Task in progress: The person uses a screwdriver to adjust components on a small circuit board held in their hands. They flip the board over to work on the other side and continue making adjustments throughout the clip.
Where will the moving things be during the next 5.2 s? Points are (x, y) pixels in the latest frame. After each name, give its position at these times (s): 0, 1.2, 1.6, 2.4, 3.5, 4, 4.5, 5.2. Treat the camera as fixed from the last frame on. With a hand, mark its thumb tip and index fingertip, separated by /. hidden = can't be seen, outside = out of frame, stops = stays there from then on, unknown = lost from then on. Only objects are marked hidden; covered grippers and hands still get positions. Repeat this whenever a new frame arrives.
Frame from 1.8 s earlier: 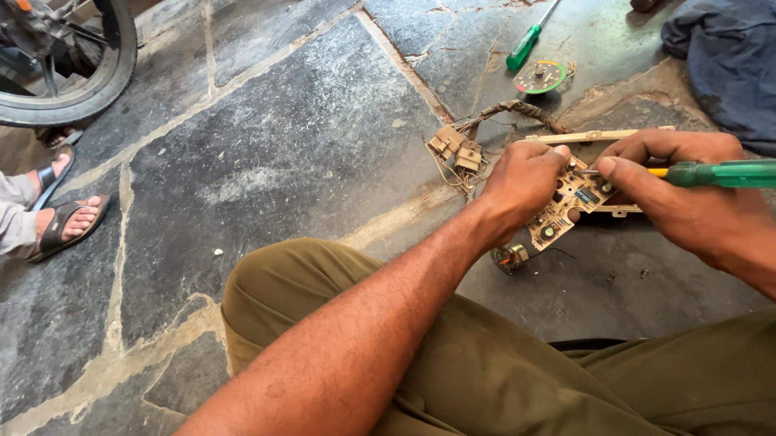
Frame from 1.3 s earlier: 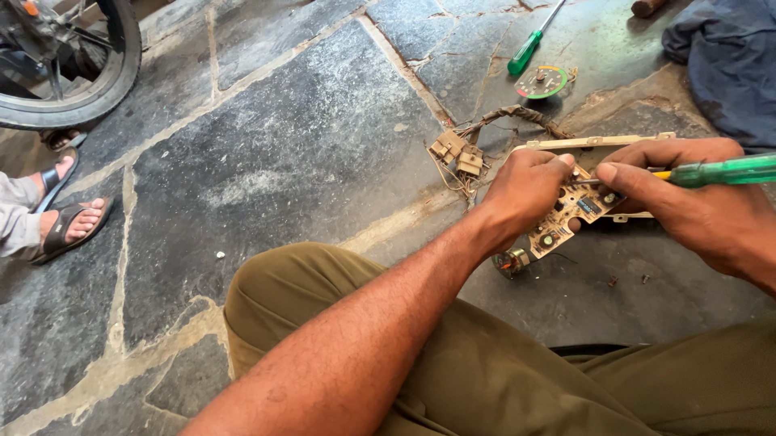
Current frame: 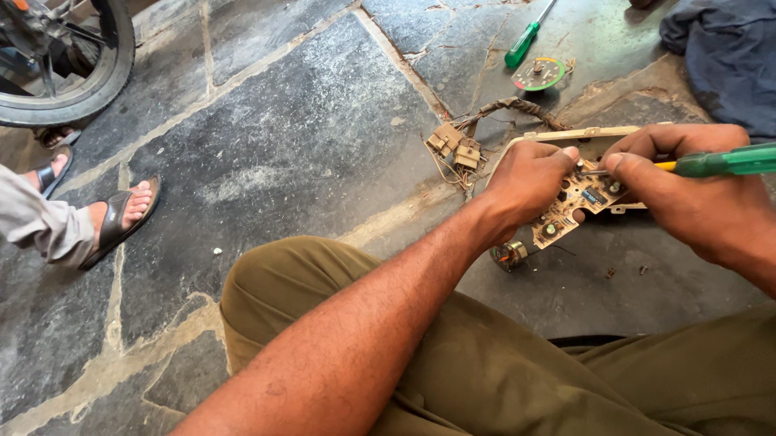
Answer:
small green and tan circuit board: (572, 200) (577, 198) (575, 194) (564, 193) (571, 189) (573, 187) (574, 183) (567, 183)
green-handled screwdriver with yellow sleeve: (694, 165) (705, 163) (688, 176) (663, 201) (677, 177) (677, 177) (721, 168) (675, 165)
left hand: (576, 150)/(573, 180) (579, 145)/(571, 183) (573, 142)/(566, 176) (567, 140)/(567, 162) (581, 137)/(587, 151) (576, 138)/(584, 154) (560, 144)/(570, 162) (549, 140)/(560, 160)
right hand: (612, 161)/(613, 169) (622, 152)/(631, 168) (610, 159)/(626, 167) (589, 185)/(608, 168) (600, 161)/(605, 146) (597, 160)/(605, 146) (644, 123)/(624, 128) (608, 151)/(609, 132)

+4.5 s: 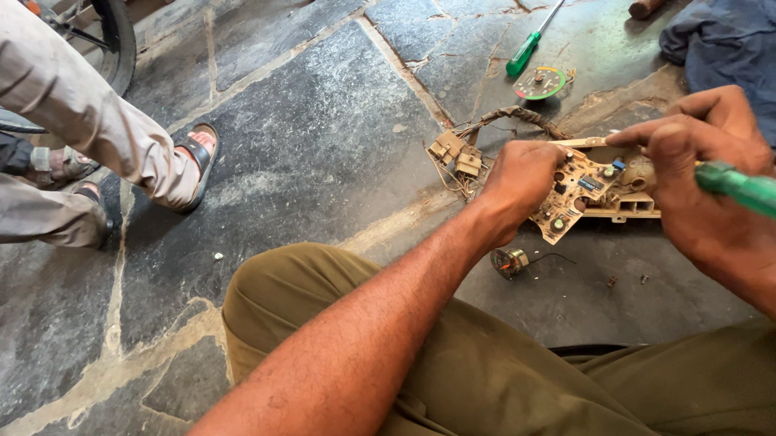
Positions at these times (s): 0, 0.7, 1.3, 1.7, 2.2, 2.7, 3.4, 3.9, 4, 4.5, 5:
green-handled screwdriver with yellow sleeve: (718, 178) (672, 175) (677, 165) (673, 169) (670, 171) (675, 167) (696, 162) (703, 157) (710, 153) (695, 155) (703, 152)
left hand: (559, 153)/(570, 170) (548, 148)/(559, 168) (552, 150)/(565, 158) (558, 155)/(565, 167) (553, 154)/(565, 167) (551, 151)/(570, 158) (555, 152)/(573, 154) (558, 149)/(574, 151) (555, 146)/(571, 147) (553, 142)/(571, 144) (563, 125)/(566, 149)
right hand: (642, 133)/(623, 138) (607, 160)/(608, 142) (613, 155)/(615, 152) (613, 159)/(609, 158) (612, 160)/(608, 154) (611, 162)/(605, 156) (636, 139)/(628, 141) (646, 129)/(645, 119) (659, 119)/(653, 109) (635, 136)/(633, 120) (644, 132)/(633, 122)

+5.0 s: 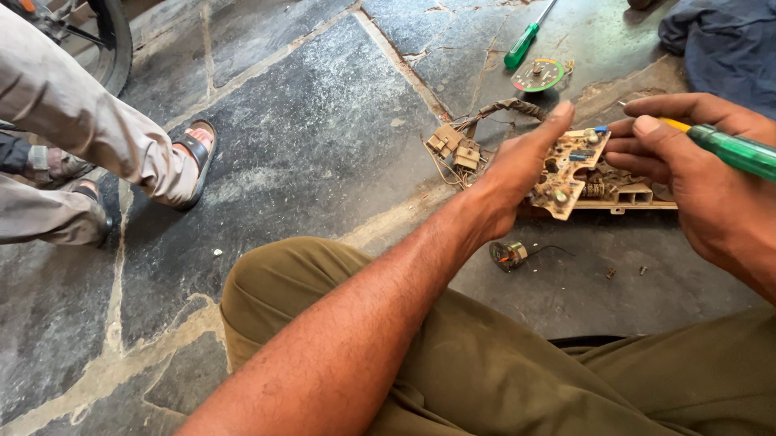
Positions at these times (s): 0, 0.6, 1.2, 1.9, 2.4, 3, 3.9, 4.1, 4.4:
small green and tan circuit board: (570, 170) (571, 174) (501, 290) (501, 290) (453, 260) (592, 220) (625, 153) stops
green-handled screwdriver with yellow sleeve: (704, 137) (697, 145) (679, 158) (695, 148) (702, 148) (678, 151) (719, 147) stops
left hand: (561, 113)/(565, 138) (565, 141)/(582, 179) (596, 159)/(607, 201) (483, 277)/(489, 247) (512, 296)/(520, 256) (608, 247)/(579, 232) (556, 127)/(578, 136) stops
right hand: (644, 118)/(633, 107) (620, 136)/(619, 122) (612, 144)/(611, 135) (628, 125)/(628, 118) (635, 126)/(636, 118) (617, 136)/(614, 135) (646, 137)/(645, 132) stops

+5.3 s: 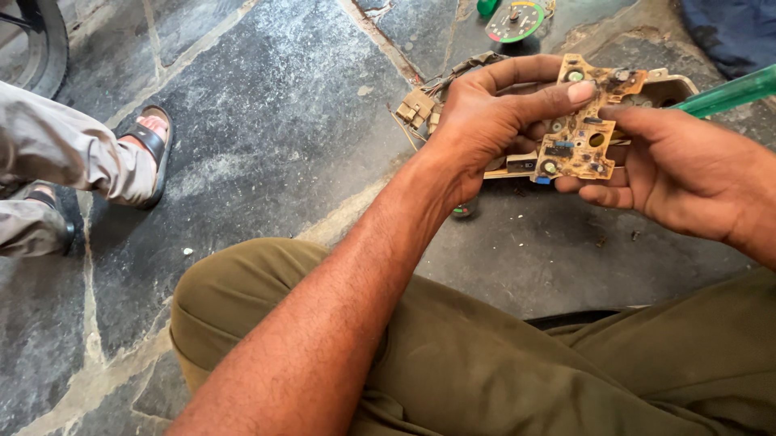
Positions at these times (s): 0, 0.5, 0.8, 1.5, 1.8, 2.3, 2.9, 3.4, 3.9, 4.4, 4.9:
small green and tan circuit board: (586, 121) (591, 120) (587, 124) (596, 108) (591, 109) (585, 109) (570, 109) (547, 133) (534, 133) (527, 135) (524, 135)
green-handled screwdriver with yellow sleeve: (697, 107) (699, 106) (696, 108) (693, 97) (695, 95) (694, 95) (684, 106) (651, 133) (644, 136) (635, 137) (632, 135)
left hand: (581, 94)/(571, 73) (537, 60)/(558, 74) (546, 67)/(556, 78) (551, 82)/(572, 65) (549, 87)/(573, 69) (539, 90)/(565, 75) (532, 79)/(556, 77) (466, 49)/(561, 74) (429, 55)/(521, 78) stops
right hand: (606, 104)/(569, 120) (617, 106)/(576, 118) (612, 110)/(574, 120) (609, 92)/(618, 83) (610, 91)/(626, 73) (605, 95)/(625, 77) (594, 109)/(619, 88) (563, 139)/(594, 117) (558, 143)/(586, 114) (554, 147)/(575, 123) (554, 147)/(567, 128)

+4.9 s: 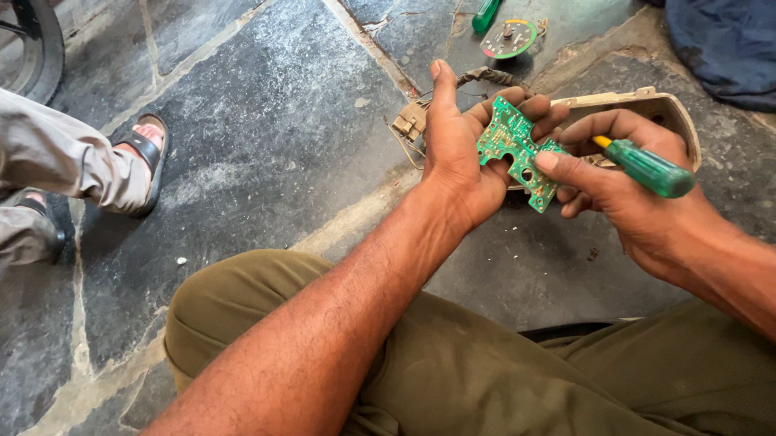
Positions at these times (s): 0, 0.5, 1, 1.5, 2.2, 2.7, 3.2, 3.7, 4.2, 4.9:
small green and tan circuit board: (519, 150) (515, 151) (538, 177) (543, 186) (559, 182) stops
green-handled screwdriver with yellow sleeve: (622, 153) (621, 155) (706, 78) (707, 67) (669, 82) (663, 88) (667, 84) (668, 81) (660, 88) (657, 89)
left hand: (429, 67)/(518, 91) (425, 68)/(513, 89) (468, 88)/(544, 114) (523, 104)/(553, 123) (513, 100)/(548, 113) (514, 98)/(546, 115) (515, 96)/(552, 113) (512, 97)/(548, 116) (513, 97)/(556, 114) (512, 94)/(556, 114)
right hand: (548, 163)/(561, 144) (550, 158)/(558, 146) (632, 81)/(594, 94) (605, 94)/(594, 97) (566, 122)/(565, 119) (563, 128)/(571, 131) (565, 127)/(572, 128) (567, 119)/(569, 122) (559, 125)/(566, 131) (557, 129)/(568, 135)

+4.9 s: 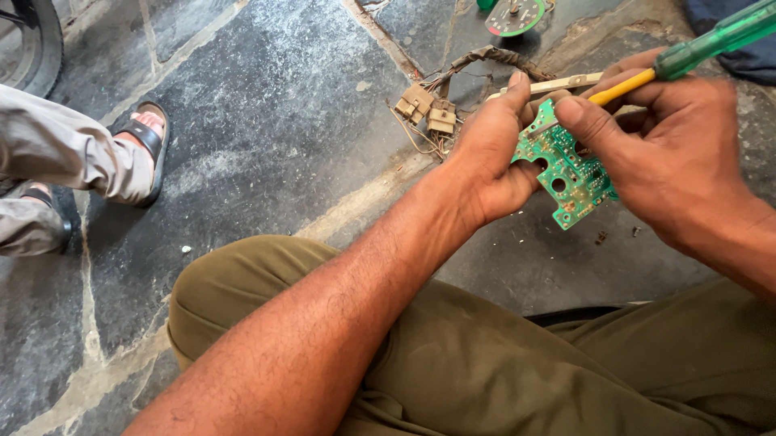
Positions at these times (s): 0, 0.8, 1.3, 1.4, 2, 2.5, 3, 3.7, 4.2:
green-handled screwdriver with yellow sleeve: (674, 63) (689, 54) (682, 58) (684, 54) (678, 56) (694, 45) (677, 58) (691, 52) (682, 58)
right hand: (566, 108)/(577, 115) (580, 97)/(579, 101) (572, 104)/(576, 103) (574, 99)/(578, 99) (570, 99)/(576, 105) (582, 89)/(583, 99) (568, 104)/(576, 107) (584, 101)/(590, 105) (571, 104)/(584, 105)

